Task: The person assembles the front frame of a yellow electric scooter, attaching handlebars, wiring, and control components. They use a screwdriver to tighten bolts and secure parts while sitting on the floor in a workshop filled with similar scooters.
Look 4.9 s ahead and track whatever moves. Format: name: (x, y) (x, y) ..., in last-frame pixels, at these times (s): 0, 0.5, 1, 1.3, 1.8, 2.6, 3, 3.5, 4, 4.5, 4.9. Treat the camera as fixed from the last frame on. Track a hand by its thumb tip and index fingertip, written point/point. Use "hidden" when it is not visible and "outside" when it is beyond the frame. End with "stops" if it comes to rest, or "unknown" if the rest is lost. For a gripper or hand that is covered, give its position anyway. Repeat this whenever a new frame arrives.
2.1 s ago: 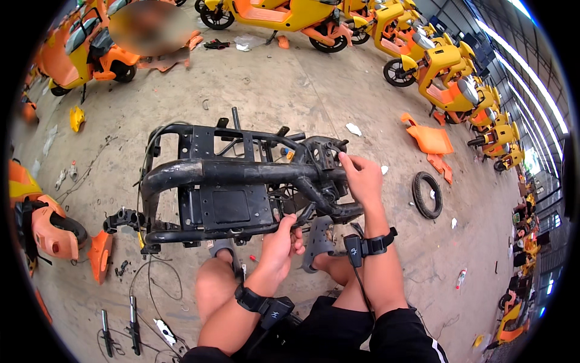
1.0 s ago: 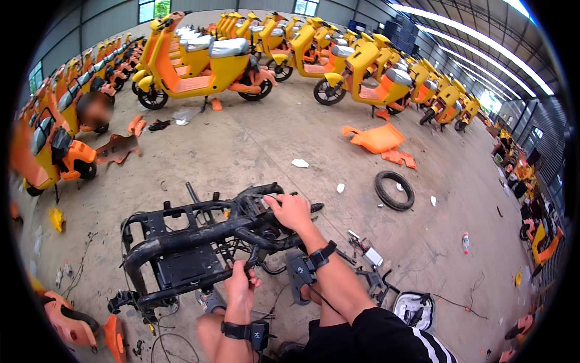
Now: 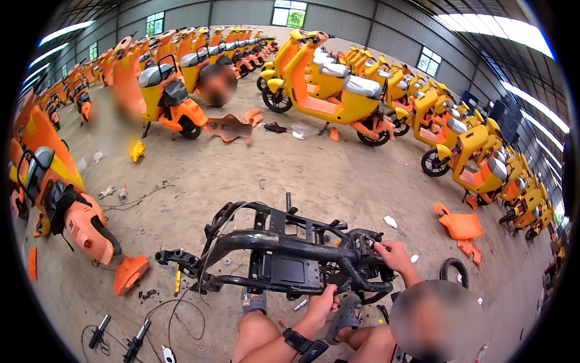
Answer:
black metal wrench: hidden hidden hidden (392, 233) (373, 243) hidden hidden hidden (380, 253) (371, 264) (394, 252)
black square module with round face: hidden hidden hidden hidden hidden hidden hidden hidden (361, 271) (371, 269) (371, 261)
right hand: (377, 245)/(379, 251) (381, 244)/(383, 255) (376, 244)/(374, 255) (392, 234)/(383, 246) (375, 243)/(372, 252) (374, 245)/(373, 259) (377, 244)/(379, 256) (376, 244)/(375, 256) (373, 253)/(375, 256) (365, 276)/(367, 267) (382, 259)/(380, 257)

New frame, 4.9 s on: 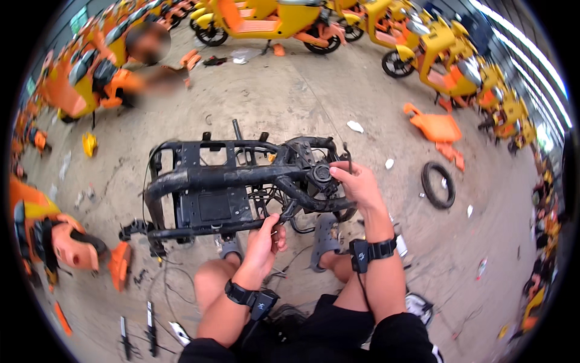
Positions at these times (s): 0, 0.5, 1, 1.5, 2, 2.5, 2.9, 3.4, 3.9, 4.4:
black metal wrench: (349, 160) (325, 167) (323, 173) (320, 176) (319, 181) (320, 182) (328, 166) (326, 170) (324, 162) (322, 152)
black square module with round face: (321, 175) (298, 187) (297, 191) (297, 196) (293, 196) stops
left hand: (278, 215)/(280, 223) (284, 213)/(287, 221) (288, 220)/(289, 222) (300, 225)/(309, 228) (290, 218)/(300, 222) (288, 216)/(297, 230) (291, 215)/(298, 229) (291, 216)/(298, 231) (306, 235)/(310, 236) (296, 240)/(302, 243)
right hand: (334, 171)/(333, 168) (309, 184)/(313, 176) (309, 192)/(310, 181) (310, 195)/(307, 184) (305, 200)/(304, 186) (305, 196)/(305, 189) (331, 164)/(323, 170) (322, 173)/(323, 166) (323, 170)/(324, 161) (326, 159)/(323, 148)

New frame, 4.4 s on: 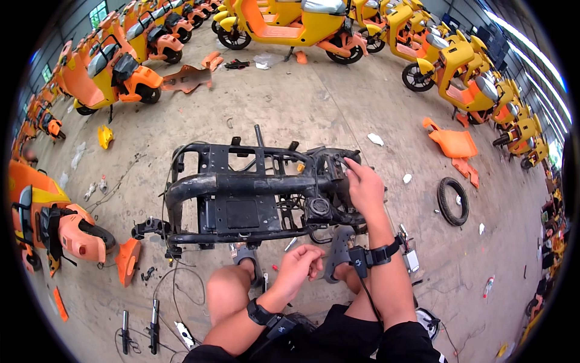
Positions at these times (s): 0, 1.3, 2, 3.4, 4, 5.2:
black metal wrench: (347, 164) (349, 159) (355, 166) (356, 170) (355, 158) (329, 199)
left hand: (317, 251)/(323, 254) (284, 242)/(281, 239) (277, 244)/(278, 243) (274, 242)/(272, 244) (310, 242)/(316, 244) (303, 224)/(312, 233)
right hand: (351, 171)/(349, 161) (353, 167)/(348, 155) (352, 166)/(357, 170) (352, 166)/(357, 176) (358, 164)/(355, 171) (324, 212)/(325, 196)

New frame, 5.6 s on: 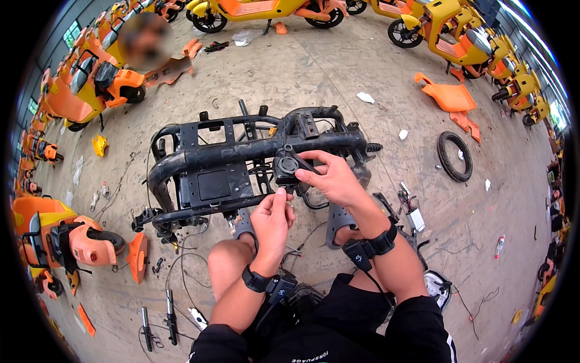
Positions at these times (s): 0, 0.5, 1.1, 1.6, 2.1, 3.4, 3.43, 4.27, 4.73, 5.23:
black metal wrench: (302, 161) (303, 161) (312, 151) (332, 126) (323, 125) (329, 130) (330, 130) (323, 123) (325, 123) (328, 123)
left hand: (280, 189)/(291, 199) (277, 193)/(278, 188) (281, 195)/(282, 188) (287, 208)/(291, 205) (285, 217)/(292, 217) (243, 218)/(251, 224) (243, 218)/(251, 224) (240, 205)/(239, 198) (237, 208)/(240, 212) (240, 199)/(242, 199)
right hand: (298, 173)/(300, 158) (301, 174)/(301, 159) (313, 159)/(311, 152) (330, 126)/(331, 121) (322, 125)/(323, 120) (319, 127)/(332, 132) (319, 128)/(332, 132) (323, 127)/(329, 132) (313, 127)/(326, 135) (321, 124)/(334, 132)

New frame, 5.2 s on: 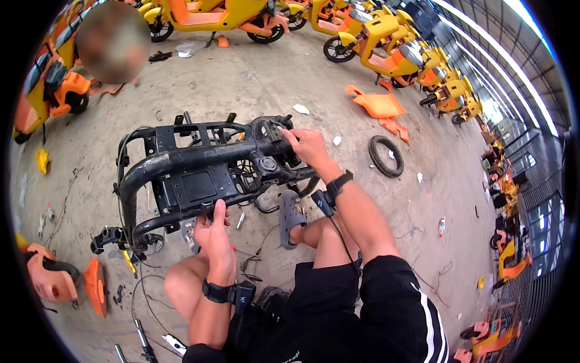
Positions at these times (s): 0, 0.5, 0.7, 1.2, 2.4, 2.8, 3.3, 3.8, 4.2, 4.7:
black metal wrench: (290, 134) (300, 135) (300, 127) (292, 119) (284, 135) (289, 154) (401, 196) (371, 177) (340, 160) (293, 135)
left hand: (221, 204)/(220, 205) (223, 206)/(219, 207) (223, 207)/(220, 208) (226, 208)/(222, 209) (223, 204)/(221, 206) (222, 205)/(219, 205) (214, 205)/(212, 205) (209, 211)/(204, 205) (230, 208)/(221, 202) (232, 215)/(223, 209)
right hand: (285, 135)/(294, 143) (298, 141)/(304, 139) (300, 134)/(307, 129) (297, 116)/(292, 111) (287, 148)/(279, 146) (293, 154)/(285, 150) (404, 208)/(405, 195) unknown

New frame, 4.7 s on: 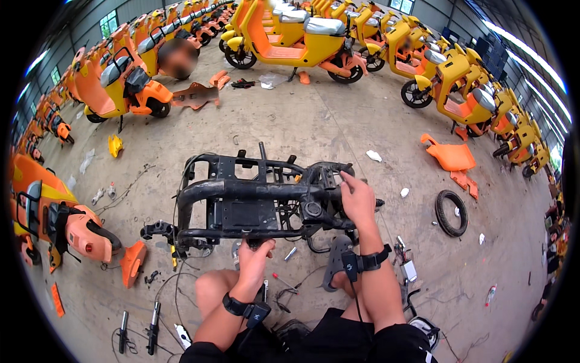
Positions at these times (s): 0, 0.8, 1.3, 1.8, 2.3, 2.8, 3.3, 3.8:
black metal wrench: (345, 178) (356, 174) (350, 149) (349, 152) (334, 165) (337, 162) (331, 162) (325, 161)
right hand: (344, 184)/(343, 173) (356, 175)/(356, 168) (339, 157)/(337, 151) (351, 152)/(352, 145) (330, 170)/(339, 168) (335, 166)/(343, 166) (333, 168)/(335, 162) (328, 169)/(331, 162)

